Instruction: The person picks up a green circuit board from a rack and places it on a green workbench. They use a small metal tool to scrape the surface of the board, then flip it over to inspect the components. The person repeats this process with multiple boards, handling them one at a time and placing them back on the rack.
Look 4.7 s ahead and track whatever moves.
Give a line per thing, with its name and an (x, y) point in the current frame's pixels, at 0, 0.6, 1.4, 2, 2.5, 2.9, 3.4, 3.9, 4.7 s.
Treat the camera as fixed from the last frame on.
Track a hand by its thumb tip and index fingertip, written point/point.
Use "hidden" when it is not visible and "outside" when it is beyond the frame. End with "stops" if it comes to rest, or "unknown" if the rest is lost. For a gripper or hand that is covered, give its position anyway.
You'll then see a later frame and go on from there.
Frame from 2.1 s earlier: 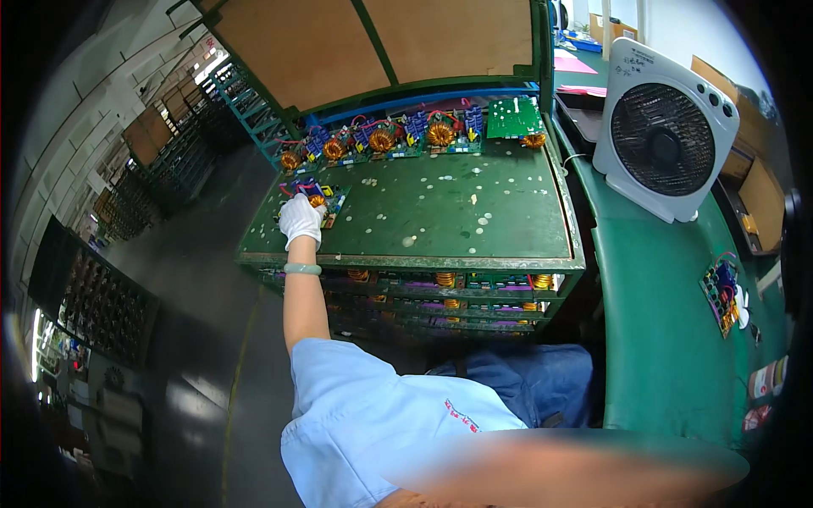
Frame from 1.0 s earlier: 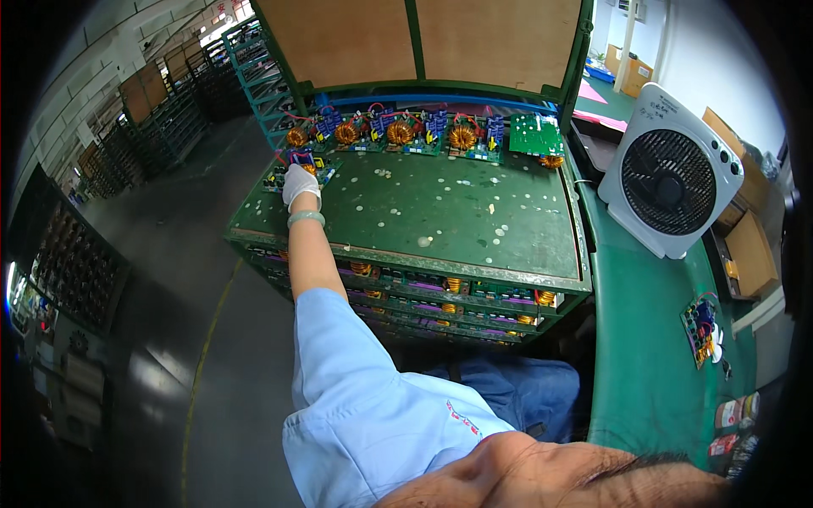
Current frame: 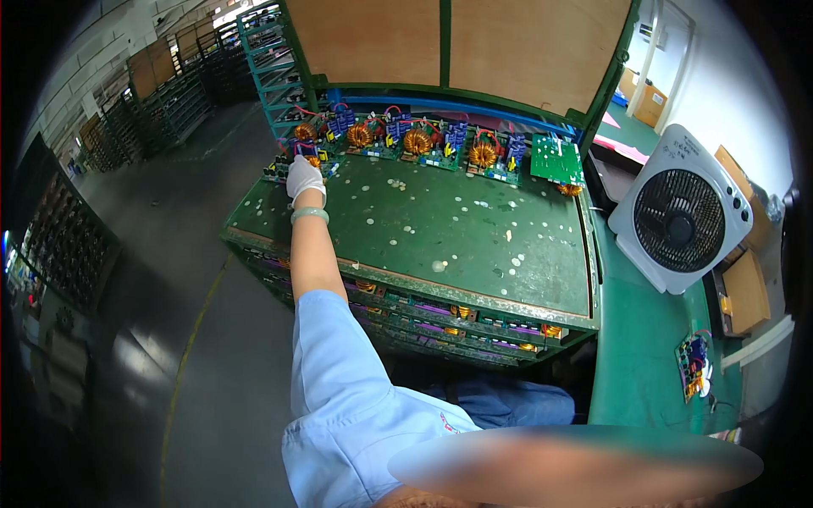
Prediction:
green circuit board with copper coil and blue capacitors: (301, 166) (295, 167) (469, 286) hidden hidden hidden hidden hidden hidden
green circuit board with copper coil and blue capacitors: hidden hidden outside outside (675, 468) (672, 460) (668, 463) stops
left hand: (310, 164)/(302, 163) (305, 153)/(294, 154) (712, 366)/(712, 361) (644, 452)/(640, 451) (661, 442)/(659, 441) (635, 466)/(637, 456) (630, 451)/(646, 449) (634, 482)/(640, 482) (675, 422)/(676, 415)
right hand: (651, 447)/(648, 453) (659, 439)/(655, 445) (635, 507)/(630, 505) outside (633, 467)/(647, 475) (649, 490)/(659, 486) (647, 490)/(657, 487) (642, 489)/(644, 488) (627, 499)/(643, 493)

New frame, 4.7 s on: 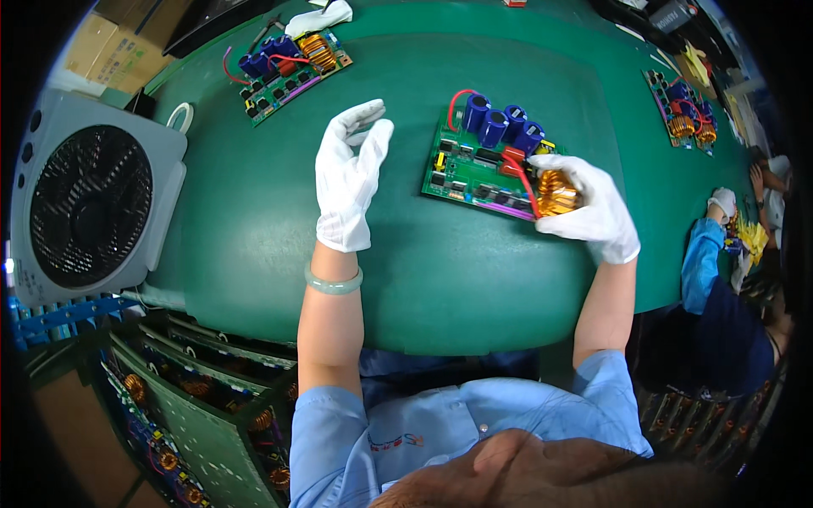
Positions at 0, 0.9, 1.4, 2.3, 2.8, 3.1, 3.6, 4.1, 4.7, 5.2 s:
green circuit board with copper coil and blue capacitors: (499, 165) (549, 229) (544, 223) (569, 227) (561, 219) (553, 149) (526, 158) (512, 163) (496, 193) (520, 194)
left hand: (385, 121)/(376, 106) (492, 226)/(484, 151) (492, 225)/(487, 161) (433, 155)/(442, 128) (426, 151)/(436, 124) (410, 139)/(413, 114) (489, 204)/(482, 154) (479, 183)/(476, 173) (440, 161)/(429, 147) (456, 177)/(454, 134)
right hand: (543, 229)/(540, 164) (592, 253)/(565, 190) (596, 268)/(568, 203) (586, 262)/(563, 202) (590, 238)/(566, 178) (569, 181)/(575, 135) (530, 169)/(519, 154) (544, 140)/(538, 113) (529, 169)/(535, 151) (547, 185)/(538, 180)

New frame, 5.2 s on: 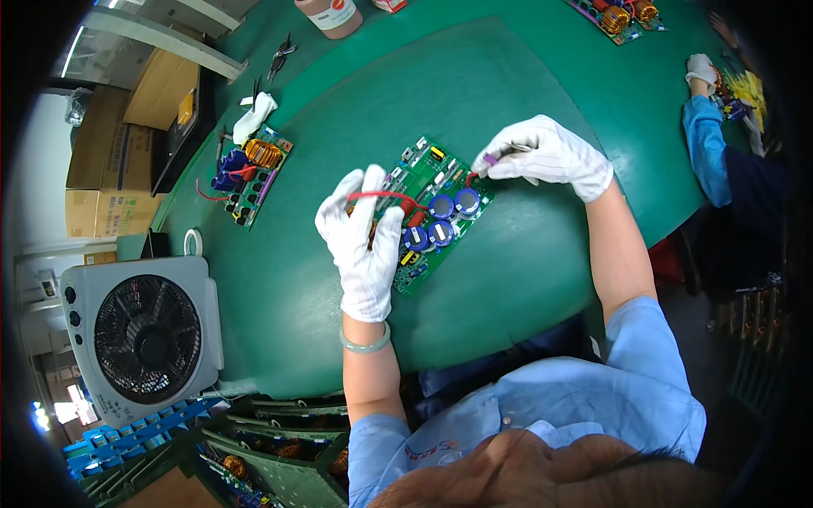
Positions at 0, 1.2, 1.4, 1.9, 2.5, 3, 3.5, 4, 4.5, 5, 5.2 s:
green circuit board with copper coil and blue capacitors: (424, 213) (411, 218) (410, 218) (424, 214) (484, 286) (486, 289) (486, 284) (484, 284) (483, 283) (479, 282) (476, 284)
small flat metal scraper tool: (521, 149) hidden hidden (506, 108) (449, 216) (447, 211) (469, 212) (485, 200) (480, 199) (490, 189) (485, 195)
left hand: (400, 210)/(378, 176) (393, 261)/(406, 250) (381, 252)/(391, 238) (400, 228)/(360, 200) (460, 270)/(433, 227) (454, 268)/(430, 224) (449, 263)/(430, 226) (439, 264)/(425, 225) (436, 262)/(422, 225) stops
right hand: (491, 169)/(483, 167) (526, 204)/(515, 196) (520, 191)/(503, 183) (481, 116)/(473, 103) (463, 242)/(471, 218) (456, 231)/(467, 209) (479, 231)/(504, 209) (501, 229)/(514, 211) (497, 221)/(514, 201) (510, 215)/(525, 192) (500, 221)/(506, 207)

